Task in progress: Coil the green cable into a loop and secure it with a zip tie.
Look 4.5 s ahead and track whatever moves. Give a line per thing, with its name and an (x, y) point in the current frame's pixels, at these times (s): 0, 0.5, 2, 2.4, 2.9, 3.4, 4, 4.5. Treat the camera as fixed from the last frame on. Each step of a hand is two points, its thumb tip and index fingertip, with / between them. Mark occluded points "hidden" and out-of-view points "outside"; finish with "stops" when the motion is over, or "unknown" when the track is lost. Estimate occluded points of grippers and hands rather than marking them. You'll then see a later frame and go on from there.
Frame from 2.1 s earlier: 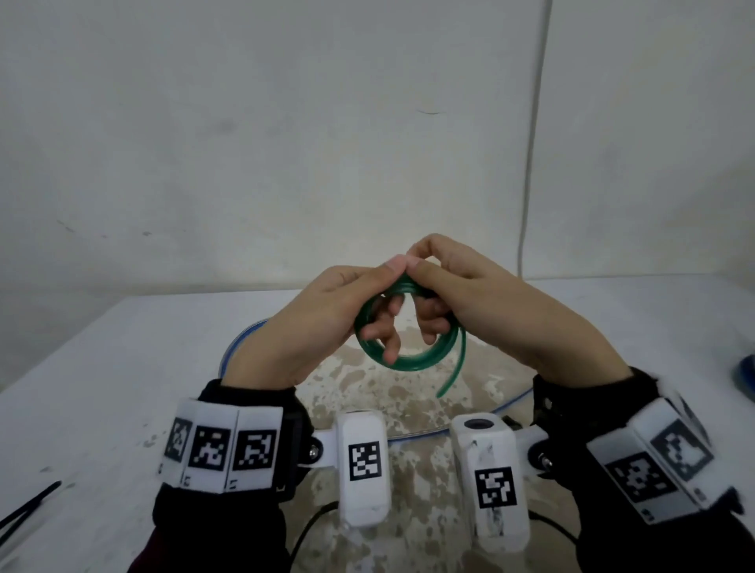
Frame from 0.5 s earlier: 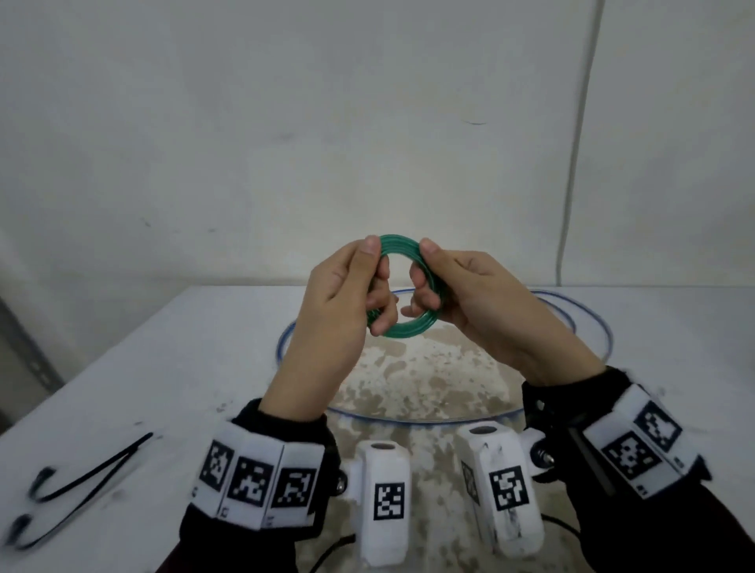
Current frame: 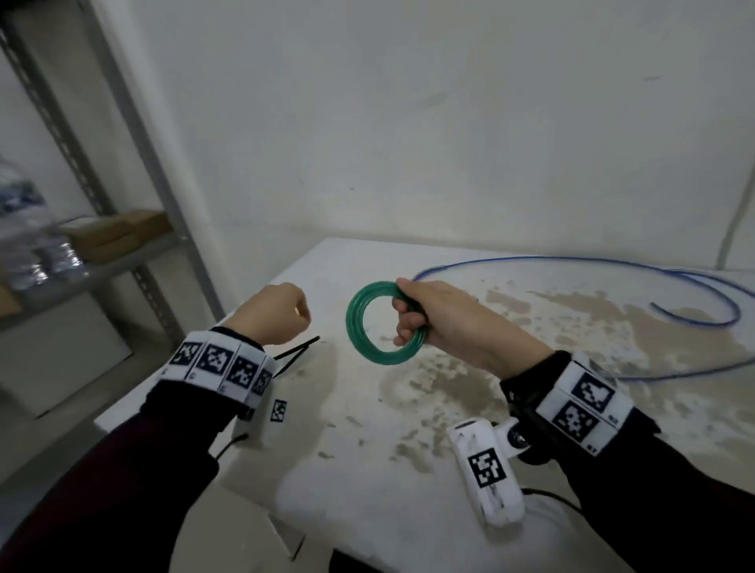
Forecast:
green cable: (386, 323) (333, 356) (610, 278) (593, 270) (584, 262) (575, 243) (565, 241) (571, 245)
white zip tie: hidden hidden (578, 214) (586, 254) (594, 264) (578, 214) (579, 205) (588, 209)
left hand: (301, 321)/(308, 326) (274, 383)/(265, 373) (578, 226)/(577, 220) (571, 210)/(595, 216) (581, 214)/(579, 236) (572, 194)/(569, 215) (561, 190)/(583, 195) (576, 192)/(598, 198)
right hand: (396, 279)/(399, 308) (340, 307)/(342, 339) (605, 231)/(626, 265) (593, 224)/(613, 259) (591, 216)/(604, 253) (597, 227)/(589, 185) (600, 193)/(589, 235) (591, 207)/(605, 242)

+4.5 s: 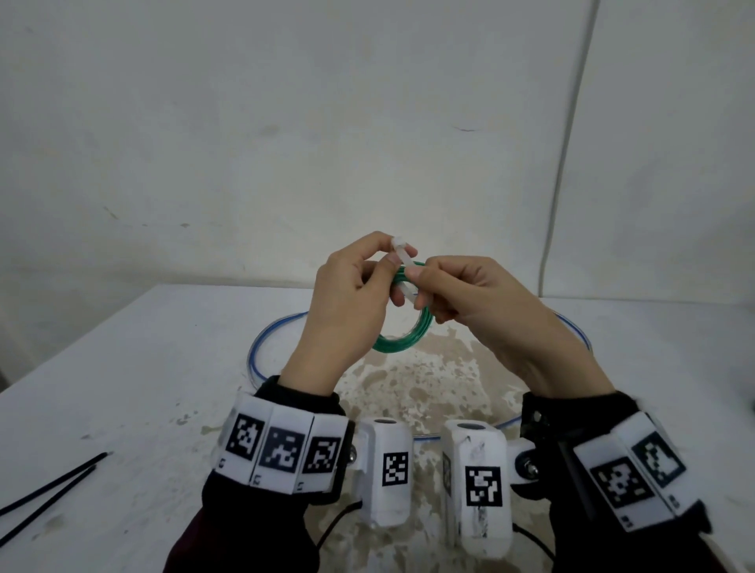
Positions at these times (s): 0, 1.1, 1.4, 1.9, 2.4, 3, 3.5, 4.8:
green cable: (396, 308) (395, 309) (401, 308) (401, 307) (410, 312) (417, 331) stops
white zip tie: (406, 269) (407, 266) (412, 269) (412, 260) (430, 279) (440, 290) (452, 293) (446, 273)
left hand: (394, 249)/(416, 256) (392, 248)/(416, 252) (397, 249)/(425, 249) (398, 247)/(421, 252) (418, 253)/(436, 275) (431, 270)/(446, 287) (437, 276)/(450, 292) (429, 267)/(445, 282)
right hand: (408, 268)/(423, 310) (414, 257)/(426, 305) (418, 259)/(435, 304) (419, 248)/(432, 295) (431, 240)/(437, 293) (435, 255)/(429, 270) (445, 252)/(442, 265) (440, 239)/(449, 255)

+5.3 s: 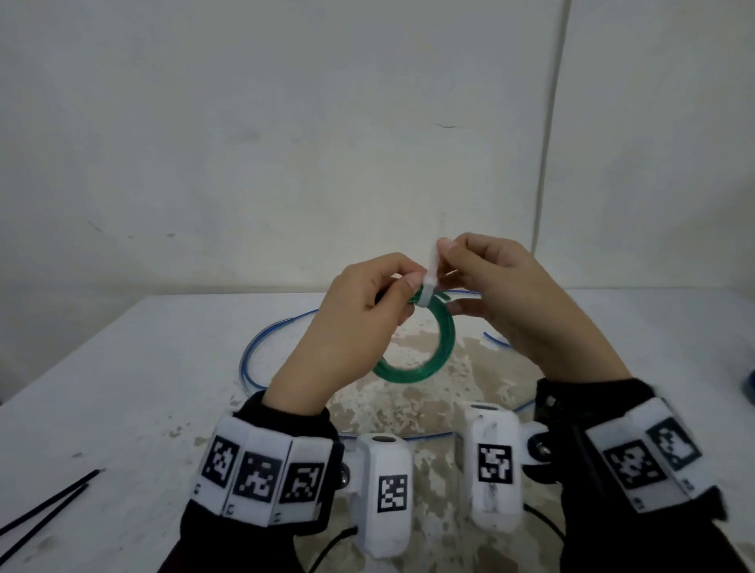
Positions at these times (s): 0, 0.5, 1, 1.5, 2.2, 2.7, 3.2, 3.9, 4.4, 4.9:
green cable: (412, 337) (416, 332) (404, 324) (387, 306) (391, 245) (397, 250) (388, 260) (380, 312) (399, 339) (388, 310)
white zip tie: (429, 279) (421, 269) (418, 225) (388, 243) (407, 194) (421, 202) (405, 213) (385, 261) (414, 270) (429, 213)
left hand: (413, 273)/(429, 296) (405, 264)/(423, 288) (411, 253)/(414, 279) (376, 241)/(404, 243) (374, 265)/(379, 230) (376, 264)/(389, 250) (360, 261)/(362, 270) (374, 267)/(386, 272) (398, 280)/(409, 298) (417, 253)/(419, 276)
right hand: (433, 244)/(432, 269) (414, 251)/(421, 259) (407, 236)/(417, 244) (412, 256)/(399, 267) (416, 269)/(409, 272) (416, 274)/(407, 277) (420, 252)/(420, 268) (416, 259)/(398, 276) (409, 264)/(416, 275) (415, 231)/(420, 247)

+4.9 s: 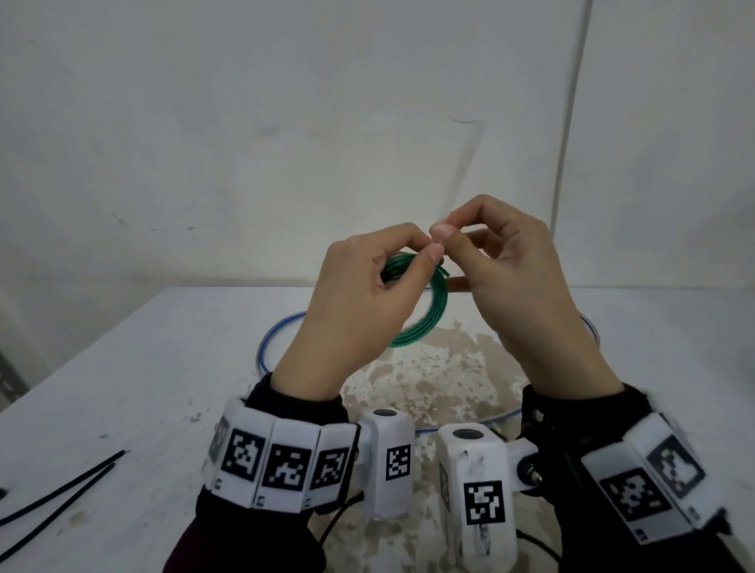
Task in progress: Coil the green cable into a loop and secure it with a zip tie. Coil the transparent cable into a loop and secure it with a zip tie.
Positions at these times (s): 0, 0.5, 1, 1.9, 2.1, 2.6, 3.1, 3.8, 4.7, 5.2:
green cable: (409, 300) (407, 311) (458, 300) outside outside outside outside hidden hidden hidden
white zip tie: (449, 207) (442, 226) (444, 241) outside outside outside outside hidden hidden hidden
bluish transparent cable: (427, 429) (427, 429) (427, 429) (427, 429) (427, 429) (427, 429) (441, 303) (512, 271) (514, 226) (529, 307)
left hand: (436, 246)/(438, 269) (441, 256)/(434, 284) (428, 235)/(457, 240) (576, 377)/(593, 386) (567, 380)/(584, 390) (525, 330)/(531, 355) (493, 303)/(503, 280) (432, 239)/(441, 247) (465, 239)/(473, 233) (495, 235)/(473, 291)
right hand: (434, 224)/(438, 240) (433, 234)/(436, 252) (478, 290)/(464, 297) outside outside (541, 353)/(545, 342) (503, 321)/(509, 323) (517, 231)/(487, 263) (512, 211)/(466, 236) (480, 237)/(503, 293)

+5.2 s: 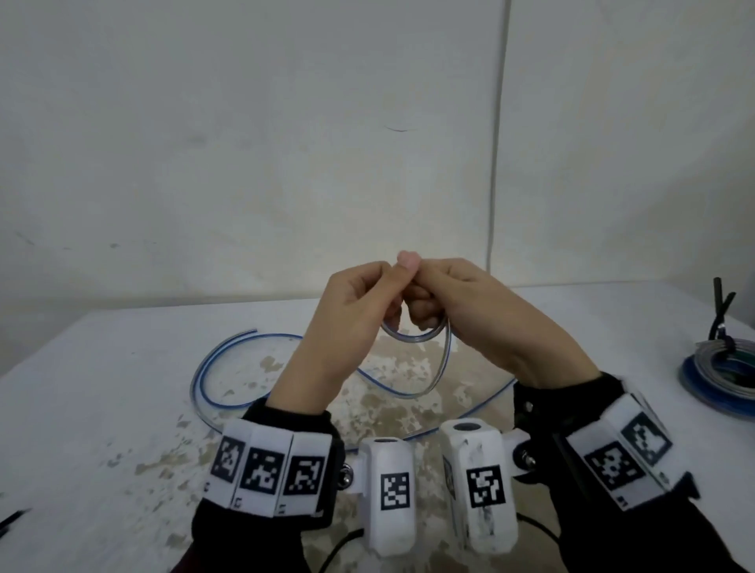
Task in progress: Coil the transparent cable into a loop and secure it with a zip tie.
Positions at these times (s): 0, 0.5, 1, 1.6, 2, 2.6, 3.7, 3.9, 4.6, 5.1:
bluish transparent cable: (415, 334) (400, 292) (385, 295) (399, 291) (391, 293) (380, 280) (377, 268) (383, 268) (357, 258) (380, 305)
left hand: (413, 249)/(396, 306) (373, 244)/(382, 286) (352, 247)/(357, 283) (371, 242)/(376, 289) (369, 242)/(366, 284) (343, 238)/(358, 274) (331, 220)/(337, 265) (338, 221)/(341, 268) (305, 218)/(327, 259) (367, 251)/(349, 301)
right hand: (401, 251)/(422, 308) (400, 249)/(389, 290) (394, 253)/(385, 305) (407, 239)/(404, 294) (405, 241)/(407, 292) (402, 245)/(384, 284) (383, 283)/(376, 260) (380, 279)/(389, 265) (395, 249)/(363, 270) (393, 259)/(397, 301)

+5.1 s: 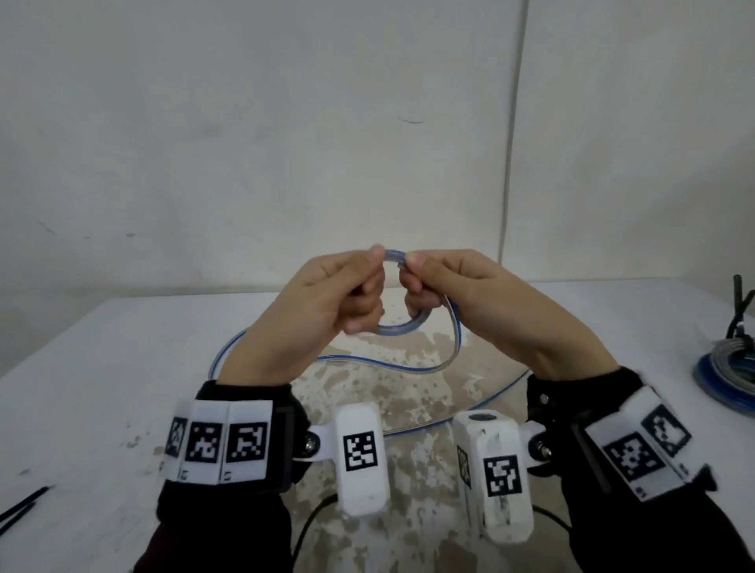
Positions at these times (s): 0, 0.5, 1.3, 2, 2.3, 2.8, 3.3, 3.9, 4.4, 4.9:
bluish transparent cable: (395, 295) (398, 270) (416, 285) (414, 299) (415, 311) (402, 299) (403, 275) (386, 249) (382, 250) (390, 275)
left hand: (383, 242)/(365, 291) (367, 225)/(374, 270) (396, 229)/(386, 277) (398, 242)/(383, 288) (402, 246)/(392, 303) (380, 244)/(368, 290) (366, 213)/(360, 266) (337, 197)/(350, 250) (343, 208)/(352, 254) (377, 228)/(384, 269)
right hand: (409, 250)/(413, 292) (420, 233)/(404, 273) (426, 228)/(422, 277) (420, 235)/(430, 281) (417, 243)/(426, 295) (418, 235)/(428, 286) (419, 233)/(395, 273) (427, 229)/(393, 251) (411, 247)/(405, 266) (413, 241)/(396, 280)

